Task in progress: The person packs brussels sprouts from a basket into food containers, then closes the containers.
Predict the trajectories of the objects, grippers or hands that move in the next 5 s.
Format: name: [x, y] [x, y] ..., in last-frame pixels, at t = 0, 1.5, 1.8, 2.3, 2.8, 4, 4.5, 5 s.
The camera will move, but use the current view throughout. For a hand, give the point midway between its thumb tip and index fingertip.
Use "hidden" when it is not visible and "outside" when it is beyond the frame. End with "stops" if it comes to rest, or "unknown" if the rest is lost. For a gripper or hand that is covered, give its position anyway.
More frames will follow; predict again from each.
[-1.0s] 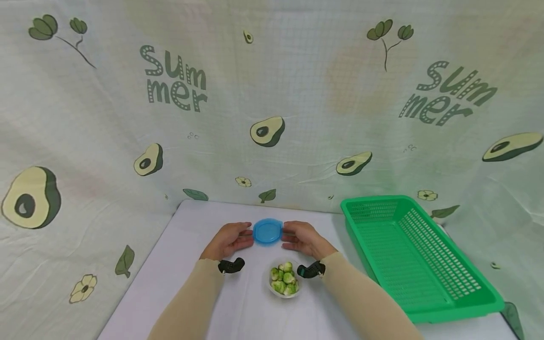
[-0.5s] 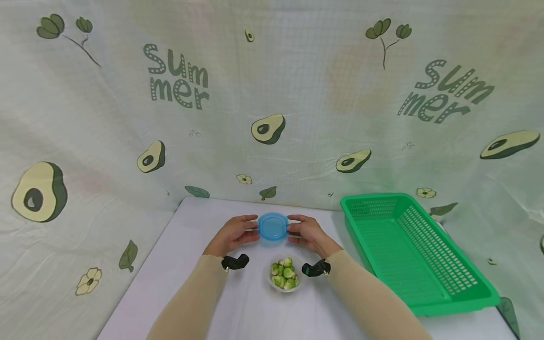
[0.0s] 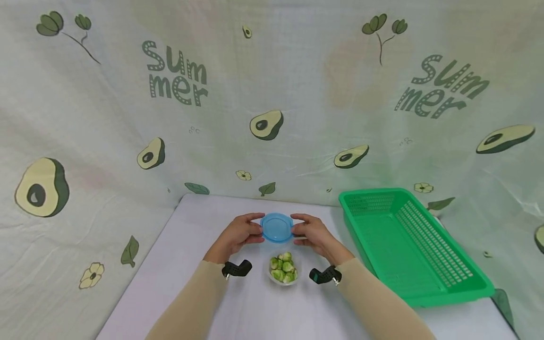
round blue plastic lid: [277, 228] [285, 261] stops
left hand: [264, 224] [272, 255] stops
right hand: [293, 224] [301, 255] [301, 257] stops

